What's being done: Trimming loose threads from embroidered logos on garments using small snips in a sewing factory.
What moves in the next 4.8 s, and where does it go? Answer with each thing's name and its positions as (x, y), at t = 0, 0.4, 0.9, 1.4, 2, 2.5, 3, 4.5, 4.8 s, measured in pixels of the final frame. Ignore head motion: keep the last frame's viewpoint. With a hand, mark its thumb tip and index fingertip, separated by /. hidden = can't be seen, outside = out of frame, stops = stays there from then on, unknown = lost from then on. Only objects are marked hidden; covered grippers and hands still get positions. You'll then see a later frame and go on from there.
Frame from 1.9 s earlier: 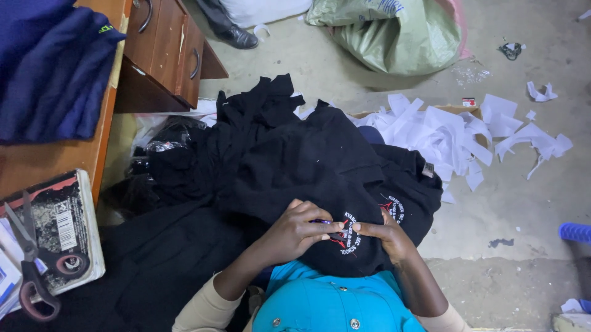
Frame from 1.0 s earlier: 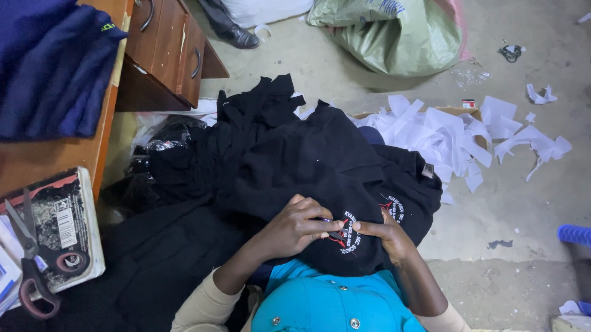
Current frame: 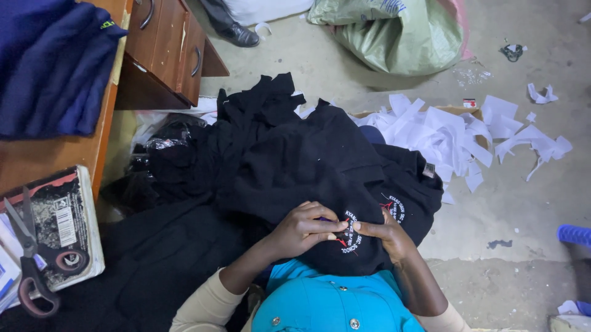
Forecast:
small purple thread snips: (328, 224) (335, 229) (327, 224) (324, 229) (316, 228) (318, 227) (319, 230) (324, 234) (324, 233)

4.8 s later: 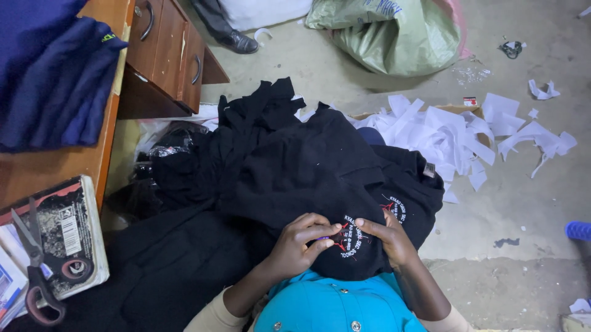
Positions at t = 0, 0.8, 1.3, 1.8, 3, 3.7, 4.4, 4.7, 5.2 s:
left hand: (331, 243)/(339, 229) (331, 237)/(339, 228) (334, 247)/(342, 231) (334, 251)/(344, 237) (332, 248)/(339, 238) (332, 250)/(341, 241) (338, 245)/(340, 242) (335, 244)/(342, 235) (338, 246)/(345, 227)
right hand: (361, 224)/(354, 217) (358, 226)/(353, 219) (368, 215)/(355, 215) (360, 220)/(354, 214) (362, 217)/(352, 210) (365, 213)/(351, 213) (360, 213)/(355, 214) (363, 218)/(351, 211) (364, 220)/(357, 212)

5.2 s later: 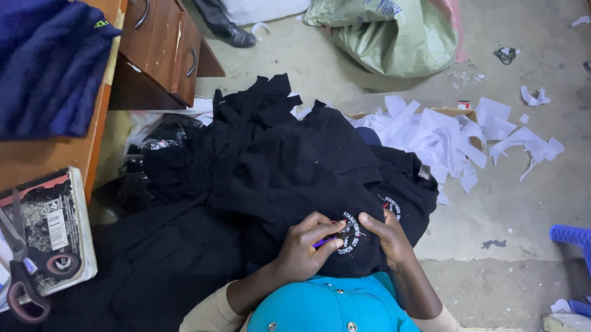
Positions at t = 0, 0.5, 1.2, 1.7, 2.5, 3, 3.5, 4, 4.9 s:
small purple thread snips: (321, 243) (324, 241) (309, 248) (308, 249) (322, 253) (320, 237) stops
black sweater with embroidered logo: (310, 190) (310, 191) (312, 189) (312, 190) (320, 207) (312, 193) stops
left hand: (337, 243)/(344, 225) (339, 243)/(345, 226) (322, 254)/(330, 235) (322, 250)/(325, 232) (328, 256)/(335, 246) (320, 242)/(323, 226) stops
right hand: (363, 218)/(355, 210) (362, 218)/(355, 210) (374, 213)/(358, 211) (382, 211)/(365, 212) (383, 219)/(378, 216) (378, 210)/(357, 209) stops

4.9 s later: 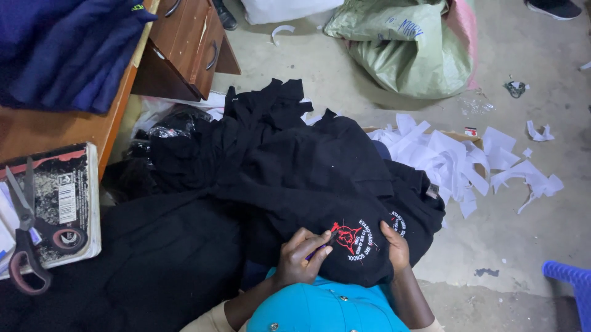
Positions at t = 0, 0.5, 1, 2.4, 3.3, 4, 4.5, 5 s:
small purple thread snips: (323, 245) (326, 247) (321, 246) (316, 257) (327, 247) (329, 256) stops
left hand: (328, 248)/(330, 234) (331, 249)/(335, 237) (329, 247)/(329, 233) (330, 260)/(333, 241) (329, 252)/(329, 237) (333, 260)/(336, 246) stops
right hand: (383, 225)/(364, 220) (383, 226)/(366, 223) (385, 232)/(365, 225) (380, 238)/(357, 240) (379, 238)/(360, 236) (376, 235)/(361, 234) stops

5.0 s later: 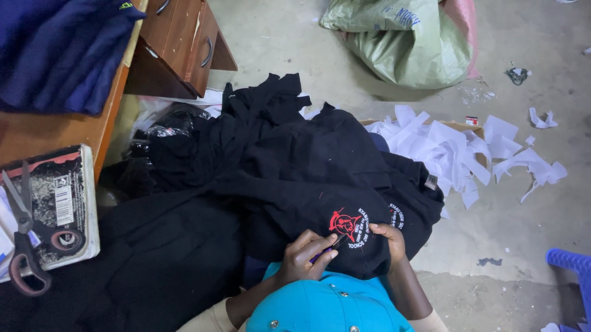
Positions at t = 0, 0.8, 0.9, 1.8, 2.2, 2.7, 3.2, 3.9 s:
right hand: (375, 229)/(360, 228) (375, 230)/(361, 228) (375, 229)/(364, 228) (372, 235)/(366, 235) (372, 235)/(367, 236) (372, 235)/(368, 237) (371, 236)/(364, 235) (376, 235)/(359, 233)

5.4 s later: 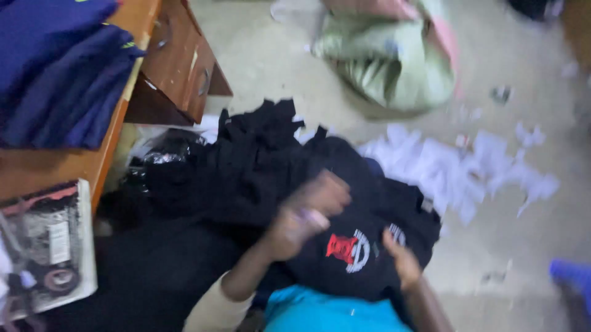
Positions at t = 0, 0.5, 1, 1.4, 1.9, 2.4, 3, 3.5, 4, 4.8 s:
small purple thread snips: (307, 218) hidden hidden hidden (215, 126) (242, 233) (300, 244) (337, 251) (346, 253) (352, 258)
black sweater with embroidered logo: (337, 221) (337, 201) (332, 203) (332, 203) (332, 203) (332, 203) hidden hidden hidden hidden
black sweater with embroidered logo: hidden hidden (219, 188) (232, 185) (253, 132) (300, 188) (321, 213) (321, 217) (321, 210) (319, 212)
left hand: (323, 217)/(339, 200) (323, 260)/(342, 245) (253, 170)/(258, 170) (248, 180)/(249, 179) (215, 113)/(218, 107) (258, 225)/(255, 204) (350, 275)/(358, 279) (351, 261)/(357, 235) (353, 260)/(359, 240) (357, 264)/(363, 244)
right hand: (390, 228)/(372, 233) (432, 237)/(425, 223) (353, 238)/(354, 207) (362, 224)/(355, 197) (348, 218)/(343, 194) (336, 196)/(345, 193) (397, 198)/(381, 189) (379, 242)/(368, 227) (384, 233)/(374, 221) (381, 235)/(372, 223)

